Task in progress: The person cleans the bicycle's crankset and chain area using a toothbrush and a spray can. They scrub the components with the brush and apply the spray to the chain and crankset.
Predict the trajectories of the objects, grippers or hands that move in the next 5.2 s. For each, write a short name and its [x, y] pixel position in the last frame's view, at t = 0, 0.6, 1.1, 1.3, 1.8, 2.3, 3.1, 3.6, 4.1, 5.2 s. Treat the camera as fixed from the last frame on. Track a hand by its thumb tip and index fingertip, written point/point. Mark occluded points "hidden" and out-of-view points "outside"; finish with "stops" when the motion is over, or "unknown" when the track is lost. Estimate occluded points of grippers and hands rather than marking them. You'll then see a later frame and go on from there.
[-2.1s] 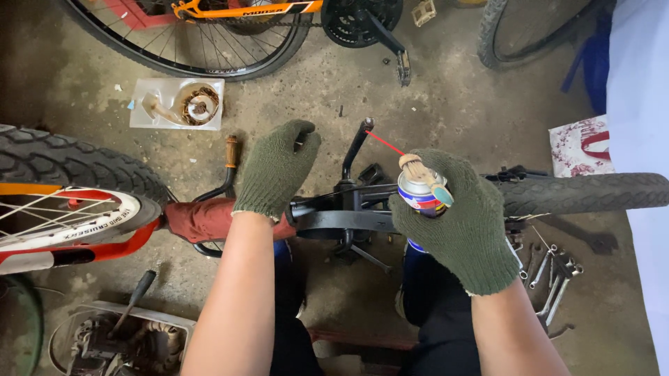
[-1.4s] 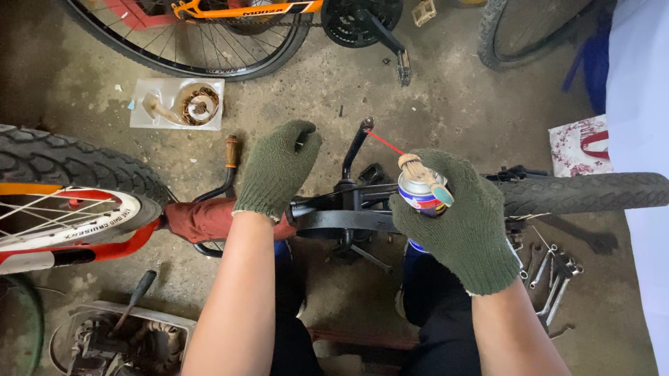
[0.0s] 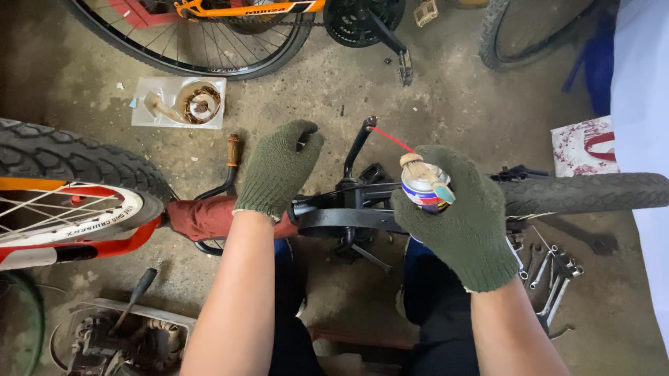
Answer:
spray can with red straw: [425, 192] [413, 191] [341, 276] [332, 299] [367, 279] [379, 270] [377, 258] [395, 253] stops
white and teal toothbrush: [437, 184] [456, 165] [343, 249] [347, 261] [374, 247] [382, 268] [378, 263] [374, 274] [381, 216] [390, 124]
left hand: [317, 141]/[311, 132] [363, 221]/[362, 172] [362, 268]/[357, 215] [350, 277]/[356, 238] [369, 267]/[365, 227] [357, 265]/[370, 241] [372, 267]/[350, 263] [327, 217]/[334, 217] [325, 129]/[327, 114] [357, 141]/[359, 127]
right hand: [403, 198]/[425, 154] [396, 185]/[443, 143] [332, 243]/[362, 203] [340, 260]/[350, 227] [364, 275]/[387, 254] [388, 283]/[400, 255] [381, 265]/[385, 247] [385, 286]/[390, 275] [446, 249]/[429, 224] [405, 146]/[408, 135]

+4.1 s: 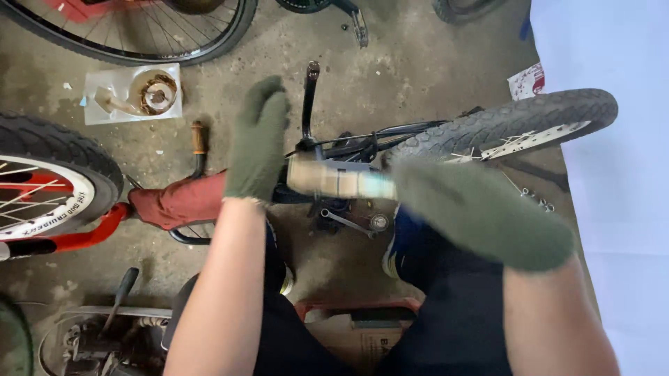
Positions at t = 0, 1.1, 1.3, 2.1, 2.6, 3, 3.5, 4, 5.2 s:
white and teal toothbrush: [355, 183] [347, 83] [350, 82] [353, 77] [363, 93] [353, 95] [353, 96] [351, 109] [350, 85]
left hand: [280, 99]/[282, 84] [318, 108]/[319, 94] [314, 110]/[318, 97] [316, 106]/[320, 98] [319, 113]/[321, 105] [321, 111]/[321, 101] [321, 113]/[316, 104] [319, 110]/[317, 107] [319, 112]/[319, 109]
right hand: [424, 205]/[404, 183] [365, 104]/[367, 93] [360, 112]/[368, 104] [365, 112]/[363, 85] [389, 104]/[393, 89] [387, 101]/[384, 91] [391, 108]/[384, 91] [378, 138]/[370, 113] [351, 122]/[356, 107]

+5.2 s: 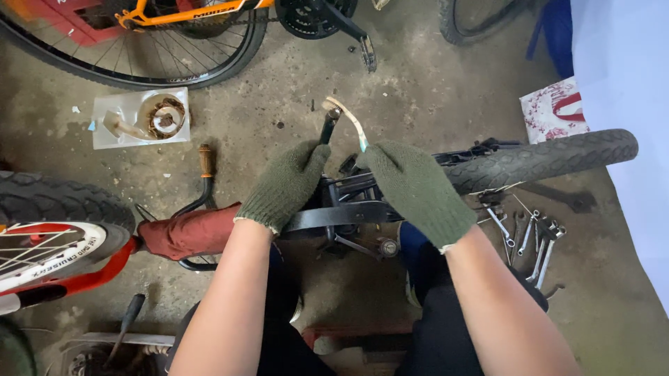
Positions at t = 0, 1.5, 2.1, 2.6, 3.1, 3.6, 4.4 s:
white and teal toothbrush: [356, 125] [348, 128] [344, 130] [345, 127] [344, 124] [345, 128] [340, 126]
right hand: [357, 162]/[362, 145] [364, 157]/[361, 157] [357, 157]/[358, 151] [364, 158]/[358, 158] [361, 156]/[360, 148] [367, 158]/[362, 167] [355, 156]/[356, 144]

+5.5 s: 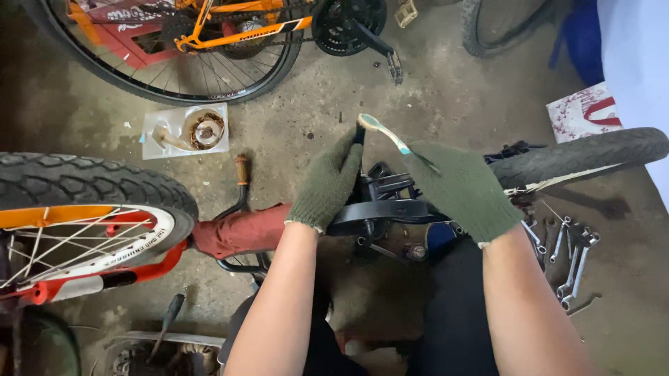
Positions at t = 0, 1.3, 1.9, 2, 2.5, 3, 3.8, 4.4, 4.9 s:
white and teal toothbrush: [390, 135] [383, 124] [389, 129] [386, 128] [393, 131] [392, 136] [385, 149] [391, 128] [395, 135]
right hand: [409, 165]/[409, 149] [397, 156]/[398, 142] [399, 162]/[399, 146] [405, 158]/[403, 151] [409, 161]/[409, 156] [411, 163]/[415, 165] [405, 177]/[410, 176] [411, 161]/[410, 160] [409, 167]/[405, 146]

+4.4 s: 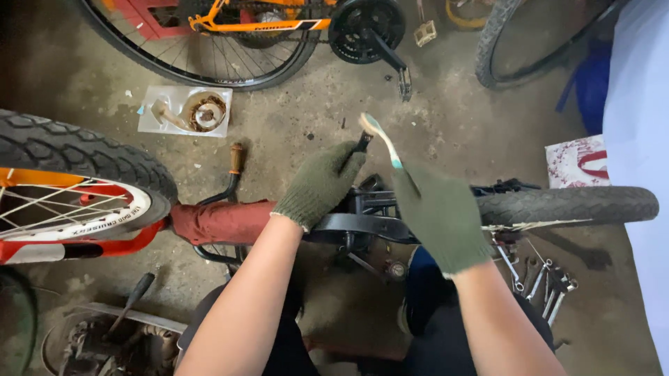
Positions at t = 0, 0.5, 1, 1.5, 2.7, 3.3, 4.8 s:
right hand: [401, 180]/[401, 179] [399, 185]/[399, 163] [398, 181]/[400, 166] [399, 177]/[397, 165] [403, 185]/[406, 186] [397, 190]/[402, 167] [401, 178]/[411, 168]

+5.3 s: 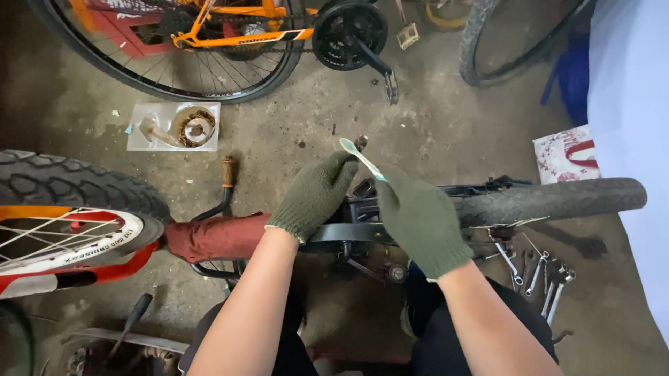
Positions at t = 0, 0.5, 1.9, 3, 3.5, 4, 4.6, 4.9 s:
white and teal toothbrush: [367, 163] [383, 160] [374, 149] [380, 160] [378, 157] [391, 146] [370, 180] [362, 168]
left hand: [353, 163]/[353, 156] [353, 165]/[354, 158] [354, 168]/[348, 166] [352, 167]/[348, 165] [353, 171]/[350, 162] [351, 176]/[351, 166] [343, 170]/[344, 160] [343, 174]/[344, 169]
right hand: [380, 183]/[379, 170] [407, 171]/[402, 154] [381, 170]/[385, 181] [391, 198]/[379, 215] [382, 193]/[379, 184] [391, 183]/[398, 181] [391, 194]/[388, 178] [384, 174]/[388, 163]

